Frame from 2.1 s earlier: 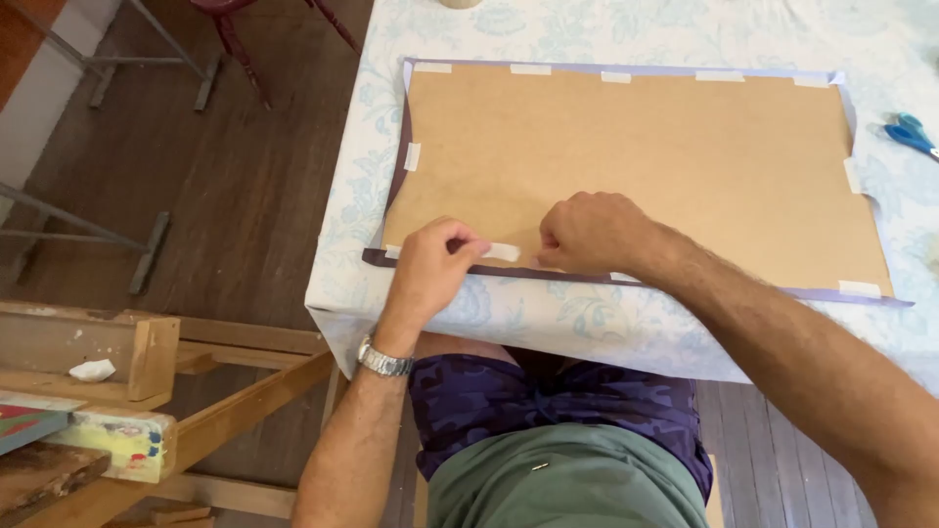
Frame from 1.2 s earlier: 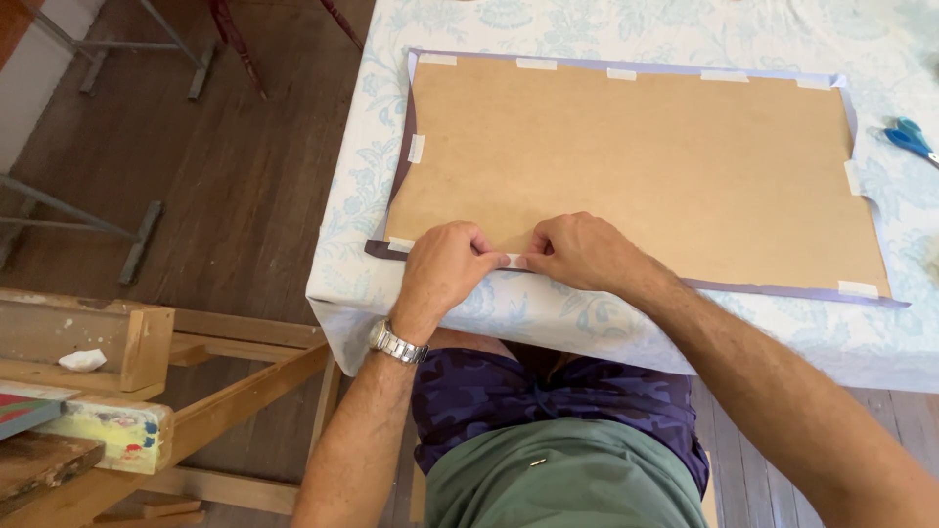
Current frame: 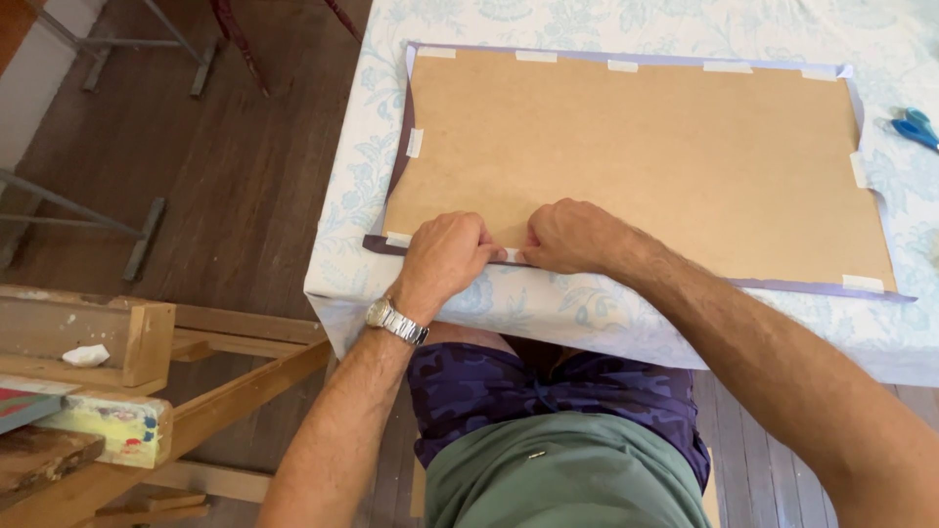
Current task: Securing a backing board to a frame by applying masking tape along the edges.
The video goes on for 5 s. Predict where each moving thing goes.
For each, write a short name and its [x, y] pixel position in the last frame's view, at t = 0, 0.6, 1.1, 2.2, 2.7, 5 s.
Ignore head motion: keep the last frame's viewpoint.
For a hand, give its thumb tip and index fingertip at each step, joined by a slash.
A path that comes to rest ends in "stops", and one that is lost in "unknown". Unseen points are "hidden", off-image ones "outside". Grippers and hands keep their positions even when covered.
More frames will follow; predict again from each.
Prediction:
left hand: [499, 252]/[487, 255] [483, 244]/[457, 233] [471, 234]/[459, 234] [482, 243]/[459, 249] [473, 240]/[454, 246] unknown
right hand: [516, 257]/[541, 259] [528, 252]/[550, 240] [518, 254]/[537, 235] [885, 303]/[887, 325] outside outside

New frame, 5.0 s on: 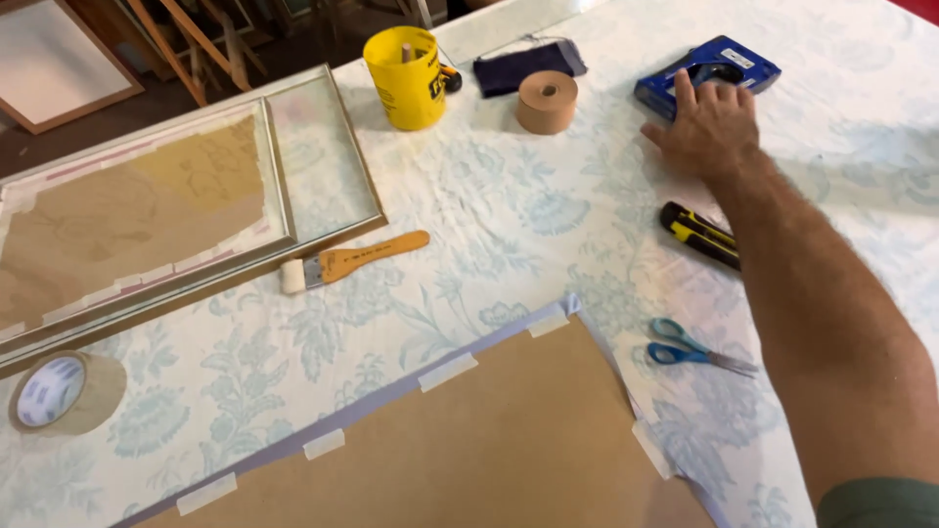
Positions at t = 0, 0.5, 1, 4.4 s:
blue staple gun: [707, 79] [857, 186] outside hidden
right hand: [643, 125]/[685, 69] [799, 218]/[885, 228] [935, 481]/outside outside

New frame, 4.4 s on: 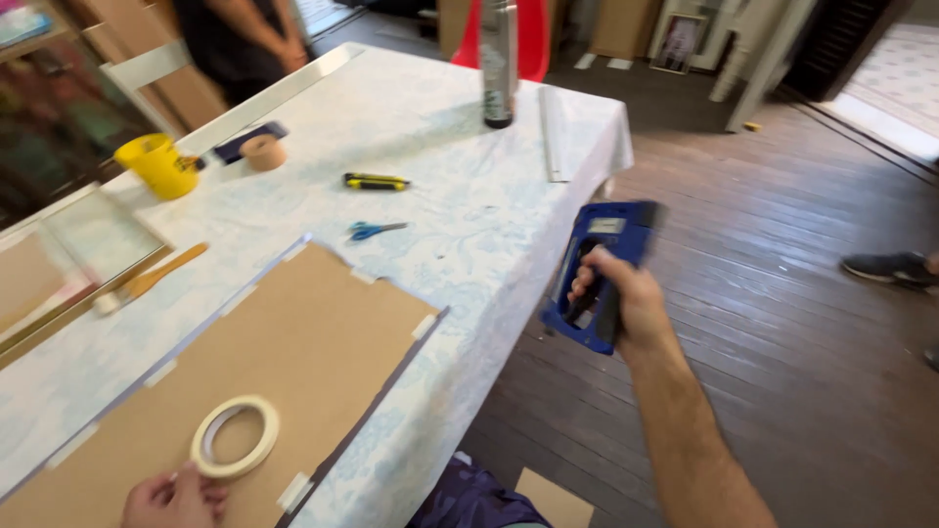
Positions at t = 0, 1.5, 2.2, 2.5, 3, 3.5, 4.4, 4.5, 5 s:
cream masking tape roll: [235, 437] [317, 404] [351, 402] [419, 486] [448, 255] [458, 257] stops
blue staple gun: [602, 276] [451, 223] [451, 223] [451, 223] [451, 223] [451, 223] [475, 213] [488, 216] [521, 212]
strip of masking tape: hidden hidden [319, 442] [312, 458] [303, 482] [369, 408] [287, 422] stops
left hand: [189, 465]/[173, 472] [294, 360]/[285, 358] [331, 434]/[311, 440] [177, 472]/[174, 478] [313, 482]/[280, 448] [376, 420]/[351, 378] [287, 418]/[261, 404] stops
right hand: [597, 252]/[586, 262] [334, 410]/[301, 354] [335, 443]/[327, 441] outside [449, 280]/[434, 246] [382, 396]/[380, 389] [495, 244]/[493, 218] [489, 243]/[502, 220] [520, 203]/[521, 217]

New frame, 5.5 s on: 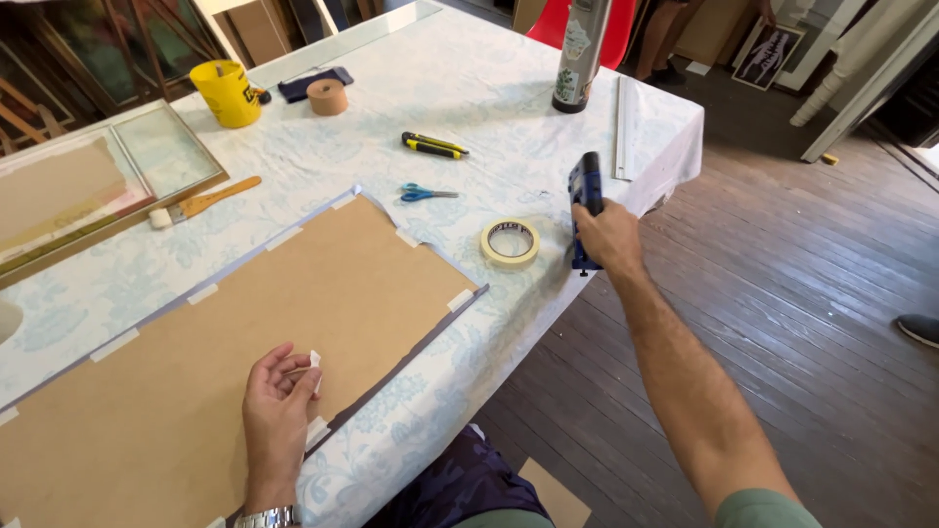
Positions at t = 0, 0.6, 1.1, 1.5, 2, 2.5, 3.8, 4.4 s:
blue staple gun: [585, 213] [592, 214] [594, 214] [587, 211] [586, 210] [552, 200] [549, 192] [549, 192]
strip of masking tape: [315, 370] [315, 368] [314, 368] [314, 368] [316, 368] [320, 368] [324, 366] [333, 361]
left hand: [316, 369]/[293, 347] [314, 370]/[291, 347] [313, 369]/[292, 348] [313, 370]/[290, 348] [317, 370]/[294, 347] [319, 370]/[298, 347] [325, 374]/[302, 349] [336, 367]/[308, 333]
right hand: [576, 209]/[584, 214] [585, 209]/[582, 223] [588, 208]/[586, 225] [577, 205]/[585, 213] [573, 206]/[582, 211] [516, 217]/[552, 209] [482, 151]/[486, 157] [457, 265]/[450, 252]

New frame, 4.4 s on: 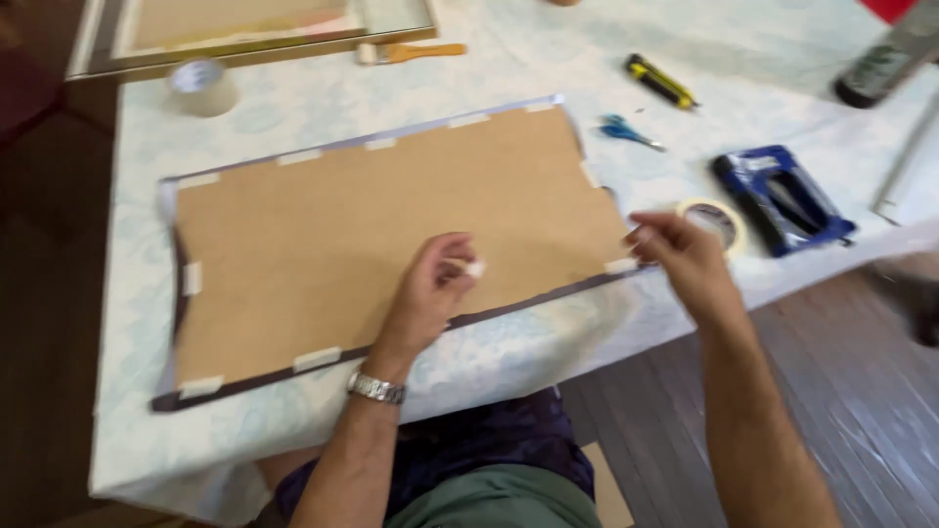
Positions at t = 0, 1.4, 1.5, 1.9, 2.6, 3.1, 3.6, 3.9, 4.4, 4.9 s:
strip of masking tape: [474, 270] [513, 304] [514, 303] [515, 302] [519, 301] [510, 301] stops
left hand: [474, 278]/[464, 232] [501, 300]/[501, 278] [501, 299]/[499, 277] [506, 302]/[500, 280] [505, 288]/[497, 280] [488, 303]/[467, 263] [457, 297]/[460, 275] [459, 293]/[464, 273] [457, 288]/[462, 273] [457, 285]/[461, 270]
right hand: [639, 235]/[635, 216] [522, 300]/[533, 293] [520, 299]/[533, 292] [519, 298]/[534, 291] [520, 292]/[535, 289] [536, 292]/[543, 275] [509, 299]/[520, 269] [500, 301]/[514, 269] [519, 298]/[530, 267] [603, 241]/[627, 212]

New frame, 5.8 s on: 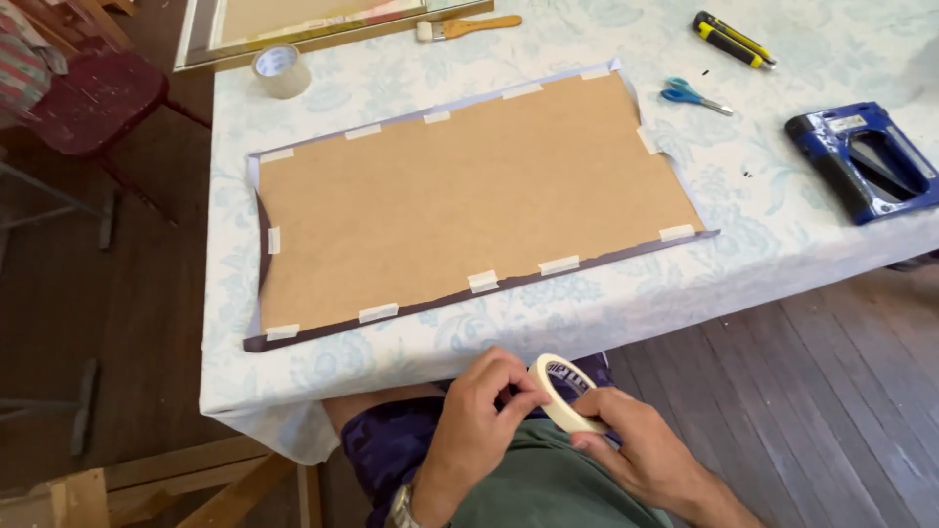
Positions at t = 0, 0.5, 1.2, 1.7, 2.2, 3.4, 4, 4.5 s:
cream masking tape roll: [568, 396] [540, 413] [592, 396] [684, 301] [702, 208] hidden hidden hidden
short piece of masking tape: hidden hidden [549, 428] [353, 357] [491, 383] [326, 282] [300, 281] [297, 280]
left hand: [547, 388]/[532, 398] [549, 417]/[509, 423] [548, 413]/[522, 419] [351, 353]/[304, 331] [484, 385]/[448, 325] [253, 341]/[245, 346] [256, 340]/[248, 343] [233, 355]/[248, 344]
right hand: [575, 434]/[570, 423] [566, 413]/[556, 414] [576, 435]/[560, 438] [680, 341]/[641, 326] [557, 346]/[543, 308] [362, 336]/[331, 277] [336, 340]/[309, 279] [335, 338]/[307, 278]

